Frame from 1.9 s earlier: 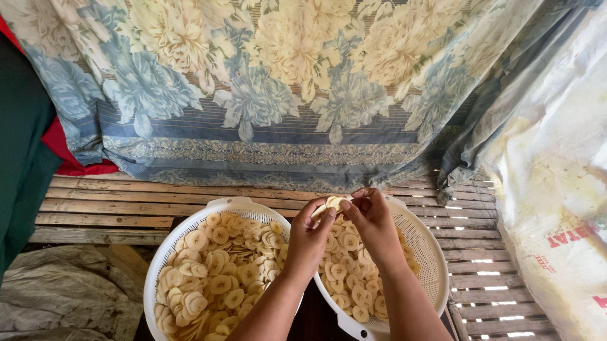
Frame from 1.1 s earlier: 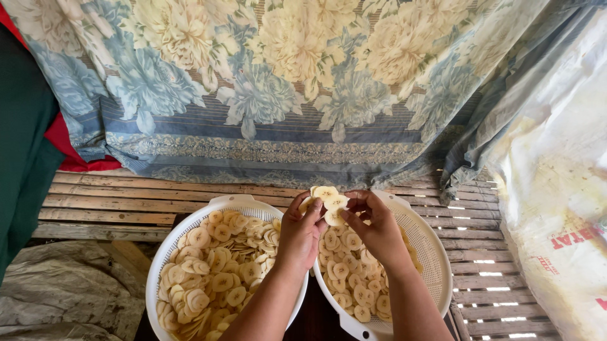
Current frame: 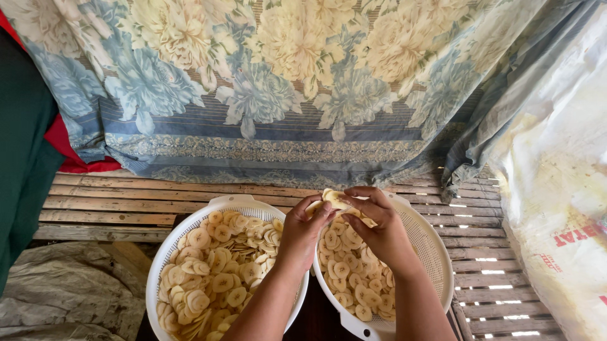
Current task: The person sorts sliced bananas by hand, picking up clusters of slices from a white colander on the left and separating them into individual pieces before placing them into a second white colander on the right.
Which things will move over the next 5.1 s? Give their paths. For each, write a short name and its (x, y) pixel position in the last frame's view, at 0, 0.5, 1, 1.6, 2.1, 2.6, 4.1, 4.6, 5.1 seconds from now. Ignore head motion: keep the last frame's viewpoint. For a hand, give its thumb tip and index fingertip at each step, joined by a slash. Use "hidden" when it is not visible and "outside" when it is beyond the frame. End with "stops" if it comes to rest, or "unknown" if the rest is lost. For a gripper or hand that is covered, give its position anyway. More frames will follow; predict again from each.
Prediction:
bunch of banana slices: (334, 201) (332, 201) (332, 213) (332, 211) (344, 218) hidden hidden hidden hidden
left hand: (329, 206)/(332, 200) (328, 206)/(331, 195) (346, 219)/(348, 203) (342, 217)/(331, 187) (349, 226)/(329, 182) (264, 233)/(252, 224) (249, 233)/(254, 220) (247, 227)/(250, 215) (257, 229)/(265, 220)
right hand: (347, 219)/(342, 198) (378, 199)/(370, 204) (363, 205)/(359, 199) (352, 214)/(348, 199) (346, 224)/(343, 214) (379, 193)/(379, 193) (371, 195)/(366, 198) stops

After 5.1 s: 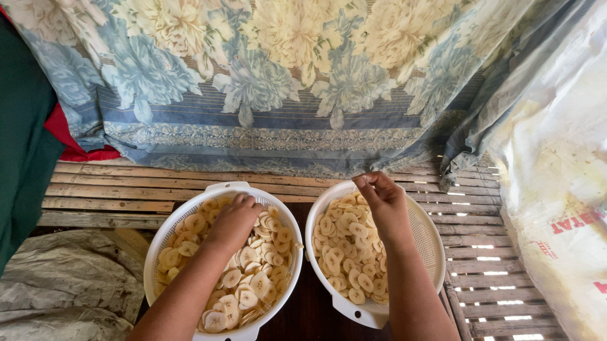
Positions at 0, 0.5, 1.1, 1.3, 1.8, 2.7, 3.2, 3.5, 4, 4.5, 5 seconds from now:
bunch of banana slices: hidden hidden (235, 203) (236, 203) (307, 189) (312, 189) (314, 191) (318, 191) (325, 198) stops
left hand: (251, 218)/(259, 209) (246, 220)/(253, 209) (237, 203)/(233, 192) (235, 203)/(238, 195) (305, 189)/(305, 183) (304, 189)/(310, 180) (307, 192)/(312, 180) (312, 194)/(313, 179) (324, 205)/(324, 182) (323, 199)/(321, 186) (324, 200)/(317, 184)
right hand: (358, 181)/(355, 184) (354, 182)/(351, 185) (353, 182)/(349, 186) (346, 186)/(342, 189) (327, 200)/(321, 188) (353, 189)/(350, 188) (396, 176)/(380, 183) (369, 186)/(372, 182) (346, 201)/(345, 197) (339, 202)/(342, 183) (341, 200)/(344, 182)

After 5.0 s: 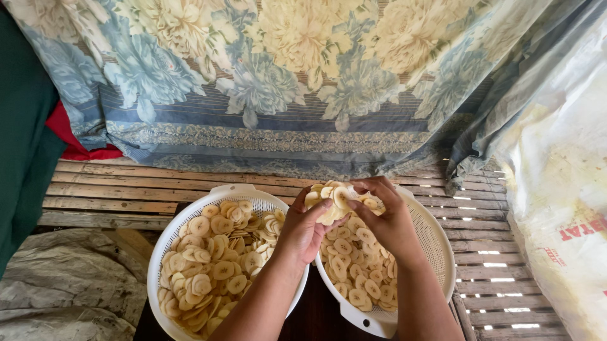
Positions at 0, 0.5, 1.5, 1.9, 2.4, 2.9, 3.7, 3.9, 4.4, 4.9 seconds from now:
bunch of banana slices: (329, 201) (324, 200) (334, 206) (332, 205) (334, 207) (333, 208) (334, 208) (335, 207) (343, 217) (336, 214)
left hand: (329, 203)/(322, 186) (327, 199)/(324, 186) (331, 210)/(333, 190) (332, 210)/(334, 189) (336, 212)/(336, 191) (333, 211)/(335, 193) (334, 217)/(336, 192) (333, 218)/(335, 191) (341, 228)/(348, 199) (327, 210)/(339, 194)
right hand: (348, 203)/(351, 184) (374, 194)/(367, 188) (358, 201)/(355, 192) (358, 202)/(355, 190) (346, 210)/(347, 189) (377, 190)/(372, 201) (347, 208)/(346, 199) (362, 202)/(359, 198) (356, 204)/(356, 201) (353, 211)/(356, 200)

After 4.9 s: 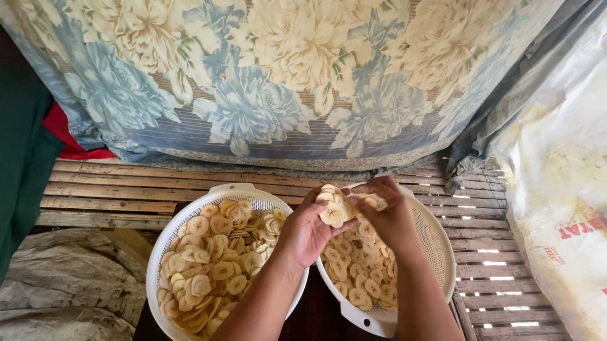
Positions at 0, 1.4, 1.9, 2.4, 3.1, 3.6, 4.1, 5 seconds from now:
left hand: (324, 202)/(336, 186) (318, 200)/(329, 187) (321, 210)/(322, 181) (321, 209)/(323, 180) (330, 208)/(342, 190) (318, 196)/(337, 188) (333, 217)/(340, 185) (319, 199)/(327, 181)
right hand: (351, 203)/(353, 192) (332, 221)/(336, 205) (364, 202)/(371, 188) (335, 222)/(340, 209) (348, 213)/(340, 199) (340, 219)/(340, 200) (365, 192)/(362, 181) (354, 218)/(352, 206)

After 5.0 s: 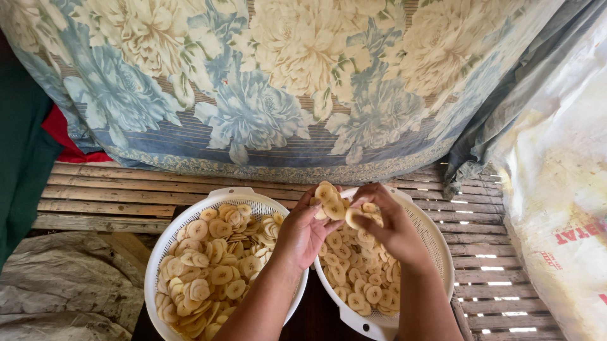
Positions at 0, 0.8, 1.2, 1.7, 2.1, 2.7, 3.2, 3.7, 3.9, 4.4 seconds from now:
bunch of banana slices: (330, 202) (338, 207) (343, 219) (345, 219) (335, 208) stops
left hand: (319, 202)/(327, 184) (337, 213)/(334, 193) (344, 221)/(346, 207) (346, 217)/(346, 207) (336, 207)/(335, 200) (330, 202)/(331, 199) (332, 202)/(333, 198) (333, 202)/(334, 199) (337, 203)/(337, 204) (334, 201)/(331, 203)
right hand: (354, 220)/(352, 208) (355, 205)/(359, 198) (350, 205)/(347, 202) (368, 190)/(364, 191) (383, 190)/(384, 183) (383, 180)/(376, 190) (359, 197)/(354, 191) (361, 197)/(359, 192) (358, 195)/(353, 189) (348, 202)/(343, 192)

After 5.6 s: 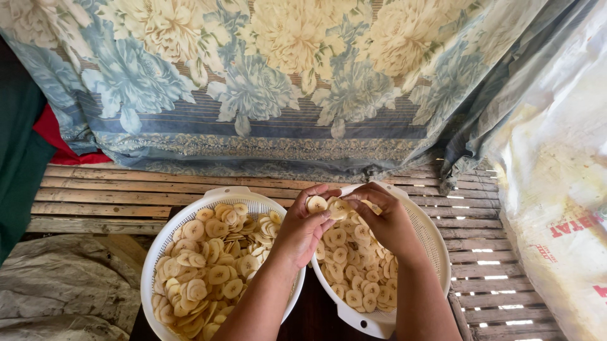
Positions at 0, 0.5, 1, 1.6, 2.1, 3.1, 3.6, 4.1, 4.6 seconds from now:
bunch of banana slices: (328, 207) (330, 206) (336, 217) (332, 222) (338, 225) (331, 219) (324, 209) stops
left hand: (329, 213)/(327, 187) (336, 214)/(329, 185) (337, 211)/(336, 211) (338, 211)/(339, 214) (343, 212)/(347, 216) (332, 214)/(338, 207) (329, 212)/(326, 190) (330, 212)/(324, 187) (330, 212)/(321, 184)
right hand: (350, 203)/(346, 196) (364, 194)/(358, 195) (363, 197)/(357, 194) (354, 204)/(348, 199) (352, 211)/(346, 208) (359, 206)/(355, 206) (338, 222)/(338, 207) (353, 216)/(359, 213) (365, 215)/(362, 212)

